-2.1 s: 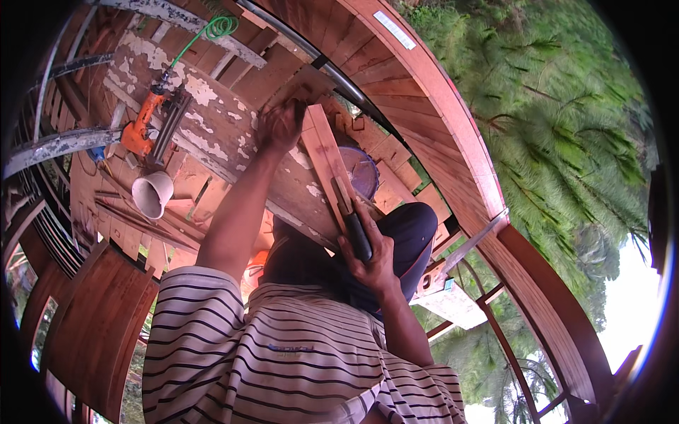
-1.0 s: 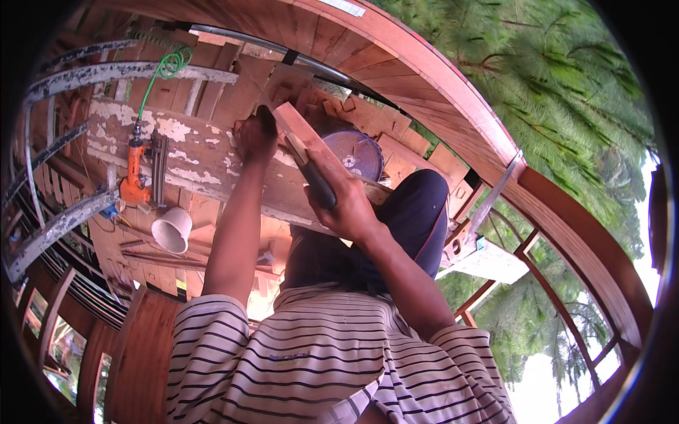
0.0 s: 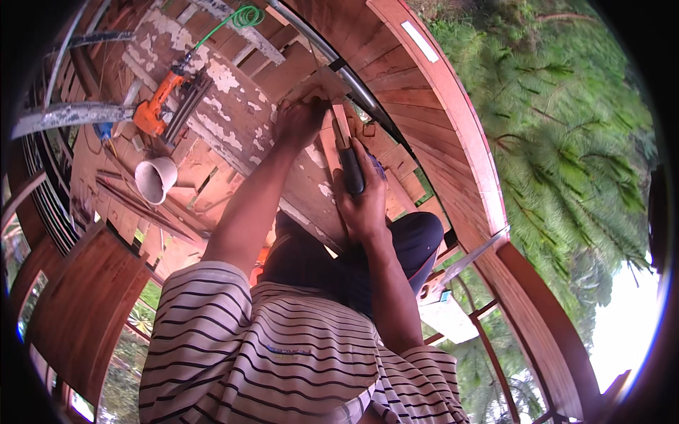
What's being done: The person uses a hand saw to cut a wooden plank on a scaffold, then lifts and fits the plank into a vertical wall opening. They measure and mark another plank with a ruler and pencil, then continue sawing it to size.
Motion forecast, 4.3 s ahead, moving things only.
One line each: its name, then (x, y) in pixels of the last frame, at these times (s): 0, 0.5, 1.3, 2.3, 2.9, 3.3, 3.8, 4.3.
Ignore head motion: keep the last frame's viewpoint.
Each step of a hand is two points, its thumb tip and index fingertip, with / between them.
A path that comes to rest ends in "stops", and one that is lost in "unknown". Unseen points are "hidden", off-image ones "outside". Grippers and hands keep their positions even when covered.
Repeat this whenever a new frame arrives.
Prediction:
hand saw with black grip: (338, 127) (331, 115) (360, 208) (328, 117) (326, 112) (345, 181) (347, 185) (348, 207)
reddish wooden plank: (337, 164) (345, 173) (346, 178) (343, 173) (339, 153) (340, 167) stops
right hand: (341, 182)/(357, 148) (343, 171)/(355, 138) (367, 266)/(384, 235) (336, 165)/(352, 128) (326, 168)/(344, 130) (345, 231)/(360, 192) (349, 234)/(357, 202) (352, 261)/(360, 231)

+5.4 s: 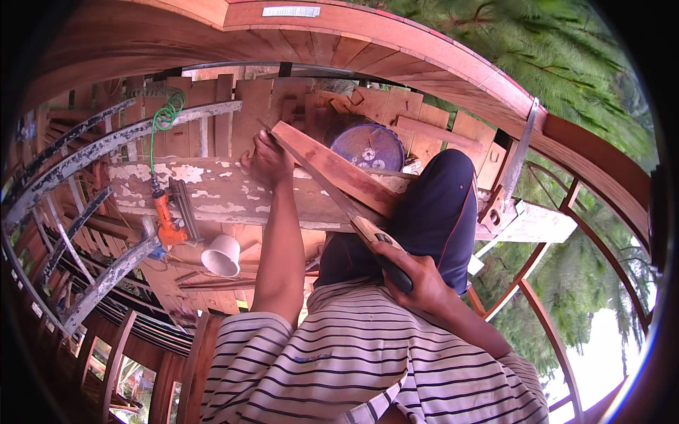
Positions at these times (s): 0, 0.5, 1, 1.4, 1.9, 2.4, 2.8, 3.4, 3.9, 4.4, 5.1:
hand saw with black grip: (345, 205) (352, 213) (349, 207) (338, 203) (338, 204) (336, 207) (294, 163) (348, 214) (355, 215) (265, 149) (291, 157)
left hand: (264, 134)/(267, 139) (267, 132)/(267, 135) (266, 133)/(270, 137) (269, 134)/(269, 138) (271, 132)/(270, 136) (271, 133)/(269, 140) (275, 133)/(269, 136) (272, 136)/(268, 139) (268, 132)/(269, 136) (284, 130)/(283, 127) (278, 123)/(276, 126)
right hand: (383, 277)/(373, 242) (389, 276)/(378, 243) (397, 278)/(382, 247) (381, 270)/(365, 236) (378, 283)/(365, 242) (377, 276)/(362, 237) (336, 226)/(318, 186) (389, 292)/(373, 251) (394, 279)/(378, 247) (295, 178)/(280, 132) (319, 179)/(304, 159)

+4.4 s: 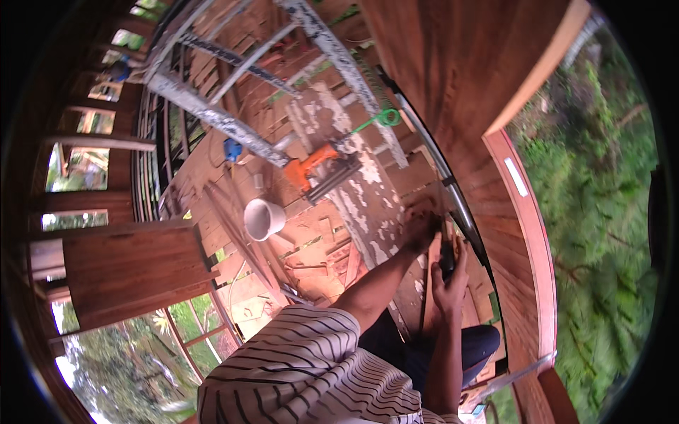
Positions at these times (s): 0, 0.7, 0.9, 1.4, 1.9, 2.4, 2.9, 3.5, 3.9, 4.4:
hand saw with black grip: (445, 233) (445, 252) (447, 284) (448, 287) (446, 294) (445, 282) (447, 262) (449, 304) (448, 276) (446, 283)
right hand: (438, 264)/(461, 236) (443, 278)/(450, 260) (443, 322)/(455, 305) (443, 319)/(453, 302) (439, 325)/(452, 308) (440, 317)/(452, 296) (445, 296)/(453, 278) (442, 358)/(455, 338) (441, 313)/(452, 296) (442, 318)/(452, 297)

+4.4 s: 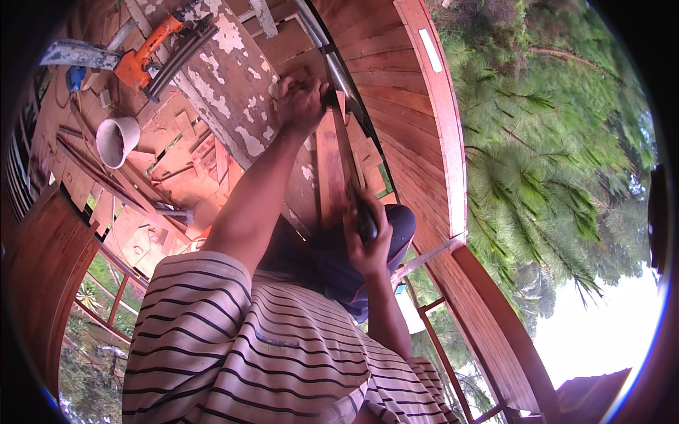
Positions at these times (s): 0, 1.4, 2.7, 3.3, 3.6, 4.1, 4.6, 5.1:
hand saw with black grip: (350, 170) (347, 113) (349, 116) (356, 131) (348, 114) (344, 108) stops
right hand: (351, 215)/(361, 189) (347, 140)/(357, 116) (363, 158)/(376, 130) (379, 186)/(391, 154) (365, 153)/(378, 127) (363, 136)/(372, 114) (362, 128)/(371, 112) (367, 124)/(376, 108)

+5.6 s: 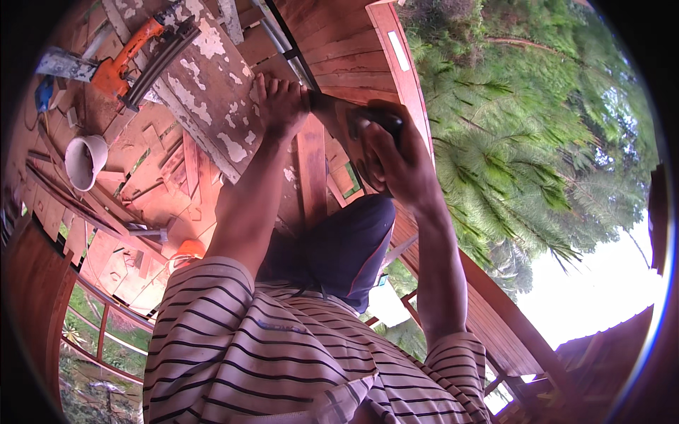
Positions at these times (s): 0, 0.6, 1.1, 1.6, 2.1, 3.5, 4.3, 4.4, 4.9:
hand saw with black grip: (344, 119) (360, 119) (358, 110) (312, 82) (423, 126) (395, 226) (386, 230) (384, 240) (356, 258)
reddish wooden plank: (313, 172) (316, 173) (314, 171) (324, 179) (323, 175) (353, 216) (353, 216) (353, 216) (335, 226)
left hand: (303, 87)/(294, 90) (300, 87)/(294, 89) (300, 91)/(294, 88) (303, 94)/(298, 87) (304, 97)/(295, 91) (203, 200)/(204, 195) (219, 190)/(218, 187) (238, 184)/(235, 181) (319, 153)/(300, 124)
right hand: (376, 125)/(373, 113) (409, 106)/(395, 104) (393, 89)/(385, 105) (324, 87)/(333, 79) (530, 244)/(524, 188) (416, 339)/(438, 309) (396, 363)/(424, 340) (393, 361)/(425, 341) (356, 374)/(396, 361)

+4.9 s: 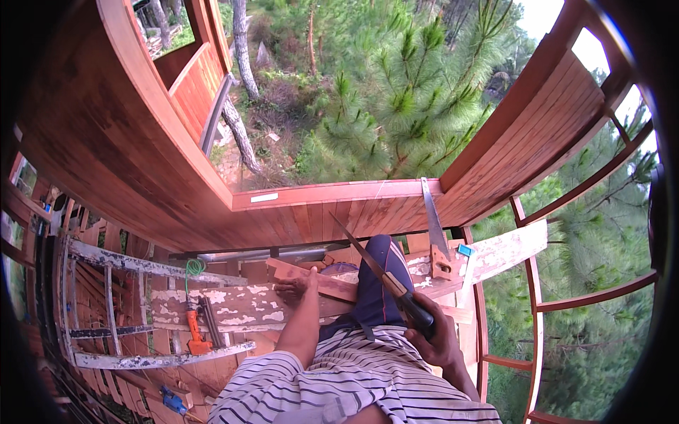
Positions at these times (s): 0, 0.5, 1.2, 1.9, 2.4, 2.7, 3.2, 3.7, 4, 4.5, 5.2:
hand saw with black grip: (384, 278) (411, 285) (452, 282) (485, 295) (502, 299) (501, 288) (490, 256) (484, 255) stops
reddish wooden plank: (331, 286) (344, 290) (372, 287) (384, 284) (406, 278) (440, 295) (436, 310) hidden hidden hidden hidden
metal square ruler with blue handle: (468, 270) (468, 270) (468, 270) (468, 270) (468, 270) (468, 270) (468, 270) (468, 270) (412, 296) (435, 294) (374, 331)
left hand: (318, 270)/(296, 274) (303, 278)/(285, 284) (262, 235)/(239, 230) (356, 207)/(336, 189) (420, 192)/(403, 167) (481, 254)/(455, 194) (455, 267)/(434, 235) (392, 305)/(378, 285) (370, 312)/(358, 293) (351, 326)/(340, 305) (327, 347)/(316, 325)
right hand: (404, 334)/(417, 293) (410, 342)/(433, 311) (462, 327)/(471, 296) (466, 353)/(484, 322) (487, 344)/(505, 323) (478, 316)/(500, 300) (474, 268)/(480, 259) (430, 307)/(431, 305) (420, 299)/(418, 300) (439, 309)/(438, 309) (368, 344)/(369, 343)

